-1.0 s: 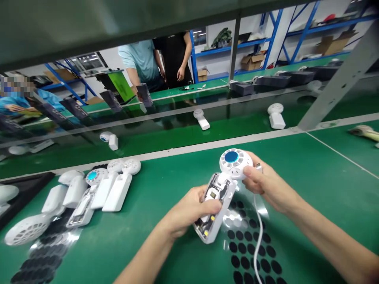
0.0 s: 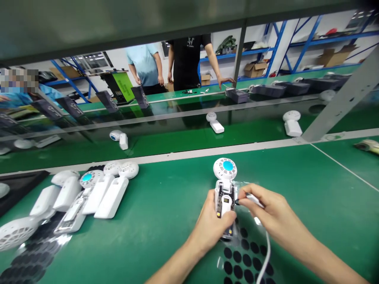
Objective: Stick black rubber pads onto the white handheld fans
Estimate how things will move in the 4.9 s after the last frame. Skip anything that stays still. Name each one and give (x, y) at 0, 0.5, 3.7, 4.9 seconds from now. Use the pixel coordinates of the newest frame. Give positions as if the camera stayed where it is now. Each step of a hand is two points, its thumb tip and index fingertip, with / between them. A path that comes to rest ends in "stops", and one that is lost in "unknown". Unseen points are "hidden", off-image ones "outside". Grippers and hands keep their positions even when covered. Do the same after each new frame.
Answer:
white handheld fan: (226, 194) (220, 197) (210, 125) (210, 125)
white handheld fan: (120, 140) (120, 140) (214, 168) (226, 190)
white charging cable: (268, 245) (260, 252) (260, 179) (269, 267)
round black rubber pad: (237, 202) (226, 203) hidden hidden
left hand: (234, 213)/(228, 198) (231, 217)/(229, 198) (197, 176)/(208, 172) (230, 211)/(226, 182)
right hand: (242, 198)/(241, 204) (230, 198)/(231, 209) (245, 189)/(243, 165) (240, 217)/(239, 219)

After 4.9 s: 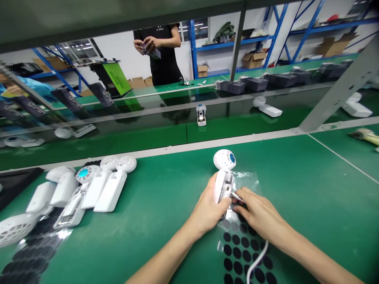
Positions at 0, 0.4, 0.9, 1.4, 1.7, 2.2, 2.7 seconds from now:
white handheld fan: (224, 180) (220, 181) (218, 183) (219, 189) (219, 189) (217, 189) (214, 191)
white charging cable: (264, 249) (264, 252) (265, 234) (250, 239) (250, 237) (246, 243) (255, 242)
round black rubber pad: hidden (233, 203) (238, 194) (220, 191) (220, 192) (216, 190) hidden
left hand: (228, 200)/(224, 173) (226, 198)/(222, 173) (227, 196)/(219, 175) (228, 201)/(222, 178) (229, 201)/(222, 177) (224, 191)/(218, 180) (216, 189)/(216, 184)
right hand: (238, 205)/(236, 207) (237, 203)/(235, 207) (240, 191)/(239, 197) (226, 188)/(225, 196) (224, 188)/(225, 197) (227, 190)/(215, 194) (232, 192)/(226, 190)

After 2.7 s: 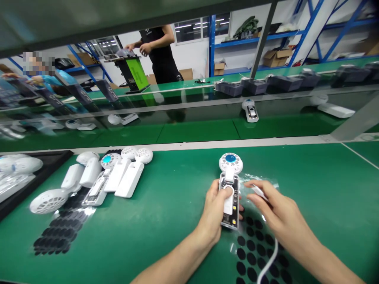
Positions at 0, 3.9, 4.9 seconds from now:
white handheld fan: (230, 190) (248, 106) (248, 106)
white handheld fan: (123, 119) hidden (255, 176)
white charging cable: (275, 248) hidden (289, 274)
left hand: (232, 189)/(232, 184) (240, 174)/(244, 176) (242, 198)/(242, 174)

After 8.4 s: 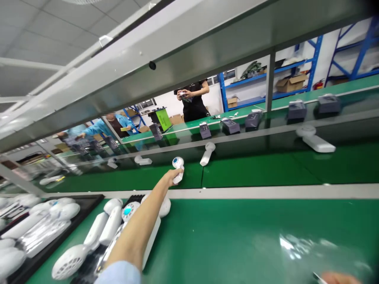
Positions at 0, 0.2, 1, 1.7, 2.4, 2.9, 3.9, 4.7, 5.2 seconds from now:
white handheld fan: (178, 170) (207, 198) hidden hidden hidden hidden hidden (228, 188) (289, 180)
white handheld fan: (143, 160) (143, 160) (143, 160) (143, 160) (143, 160) (143, 160) (143, 160) (143, 160) (179, 154)
left hand: (184, 168)/(184, 171) (202, 187)/(215, 200) outside/(281, 282) outside/(276, 255) outside/(292, 272) outside outside (234, 184)/(234, 181) (190, 153)/(187, 153)

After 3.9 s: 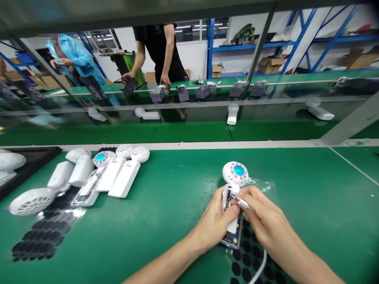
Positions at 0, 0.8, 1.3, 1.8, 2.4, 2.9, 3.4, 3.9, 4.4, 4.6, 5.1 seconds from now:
white handheld fan: (233, 202) (208, 123) (256, 113) stops
white handheld fan: (147, 114) (147, 114) (156, 109) (209, 165) (228, 197) (216, 184) (264, 211) (239, 187) (236, 183) (238, 182) (233, 197)
white charging cable: (264, 260) hidden hidden hidden (273, 253) (288, 263) (289, 244) (279, 276) outside (279, 266) (269, 257)
round black rubber pad: hidden hidden hidden hidden hidden hidden hidden hidden (247, 220) (249, 204) (233, 198)
left hand: (239, 207)/(235, 189) (206, 138)/(206, 137) (166, 112)/(163, 113) (204, 165)/(213, 172) (240, 208)/(227, 194) (216, 188)/(205, 182) (252, 218)/(242, 196) (240, 194)/(232, 184) (239, 192)/(231, 179) (238, 190)/(232, 176) (240, 213)/(234, 186)

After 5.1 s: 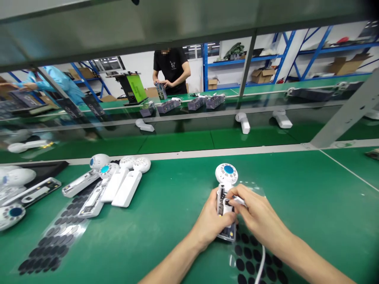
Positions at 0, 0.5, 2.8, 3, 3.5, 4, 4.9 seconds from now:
white handheld fan: (226, 200) (226, 201) (218, 125) stops
white handheld fan: (144, 125) (144, 125) (171, 140) (177, 160) (257, 208) (245, 191) (235, 190)
white charging cable: (262, 256) (260, 258) (238, 193) (267, 257) (283, 241) outside (268, 252)
round black rubber pad: hidden hidden hidden hidden hidden (257, 235) (235, 198)
left hand: (236, 216)/(230, 191) (235, 216)/(229, 192) (179, 148)/(179, 148) (188, 167)/(185, 161) (241, 200)/(241, 204) (242, 198)/(237, 196) (240, 212)/(236, 197)
right hand: (235, 199)/(230, 205) (232, 199)/(227, 206) (243, 197)/(236, 197) (247, 198)/(238, 195) (274, 177)/(271, 177) (261, 231)/(259, 235) (242, 195)/(238, 202)

